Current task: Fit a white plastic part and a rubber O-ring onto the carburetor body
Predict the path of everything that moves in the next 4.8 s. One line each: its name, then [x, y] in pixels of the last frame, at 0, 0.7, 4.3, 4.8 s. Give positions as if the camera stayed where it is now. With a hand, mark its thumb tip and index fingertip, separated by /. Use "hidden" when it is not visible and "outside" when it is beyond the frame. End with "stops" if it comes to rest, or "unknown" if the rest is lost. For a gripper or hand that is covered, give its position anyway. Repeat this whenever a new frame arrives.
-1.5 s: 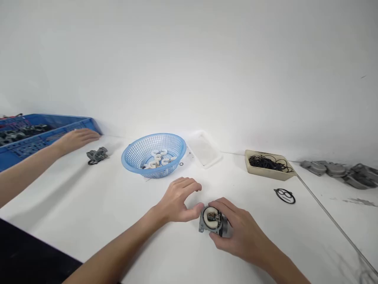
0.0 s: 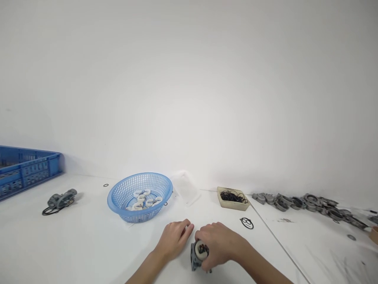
grey carburetor body with white float fitted: [200, 254] [202, 226] hidden hidden
grey metal carburetor body: [62, 200] [62, 200] hidden [193, 228]
right hand: [206, 271]/[204, 248] [214, 240]/[209, 224] unknown

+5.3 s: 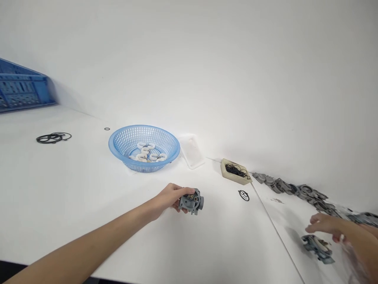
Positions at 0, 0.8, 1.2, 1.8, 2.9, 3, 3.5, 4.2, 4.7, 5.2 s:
grey metal carburetor body: [191, 202] [194, 209] [199, 208] stops
left hand: [196, 189]/[195, 201] [198, 193]/[196, 215] [199, 212]/[196, 205] [192, 223]/[198, 201] [149, 143]/[147, 141] [153, 141]/[151, 138] [189, 157]/[185, 154] [149, 156]/[148, 152] [159, 156]/[158, 154] [177, 144]/[173, 144]

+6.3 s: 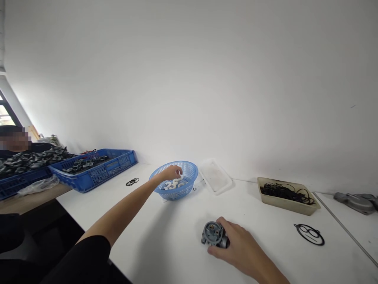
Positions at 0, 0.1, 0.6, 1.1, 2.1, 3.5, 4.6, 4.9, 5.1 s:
white plastic float: hidden hidden hidden hidden [187, 168] [215, 223] [213, 227] stops
left hand: [183, 176]/[183, 173] [185, 184]/[185, 182] [187, 186]/[188, 182] [190, 187]/[190, 184] [193, 164]/[193, 166] [218, 225]/[221, 223] [212, 237]/[217, 227] [211, 241]/[219, 225] [214, 238]/[219, 230]
right hand: [214, 248]/[219, 236] [214, 249]/[219, 237] [214, 249]/[219, 237] [214, 248]/[219, 237] [214, 246]/[219, 237] [213, 247]/[219, 235] [214, 240]/[215, 227] [238, 217]/[231, 213] [260, 204]/[251, 206]

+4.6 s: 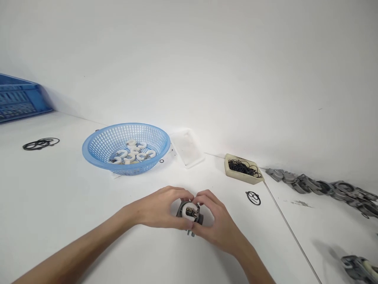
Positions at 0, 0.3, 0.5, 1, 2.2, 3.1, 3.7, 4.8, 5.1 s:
right hand: [190, 225]/[191, 210] [219, 198]/[209, 193] [238, 184]/[227, 184] [268, 177]/[260, 179] [234, 190]/[235, 190] [198, 204]/[201, 206] [199, 202]/[201, 205] [201, 206]/[197, 206] [202, 207]/[197, 206]

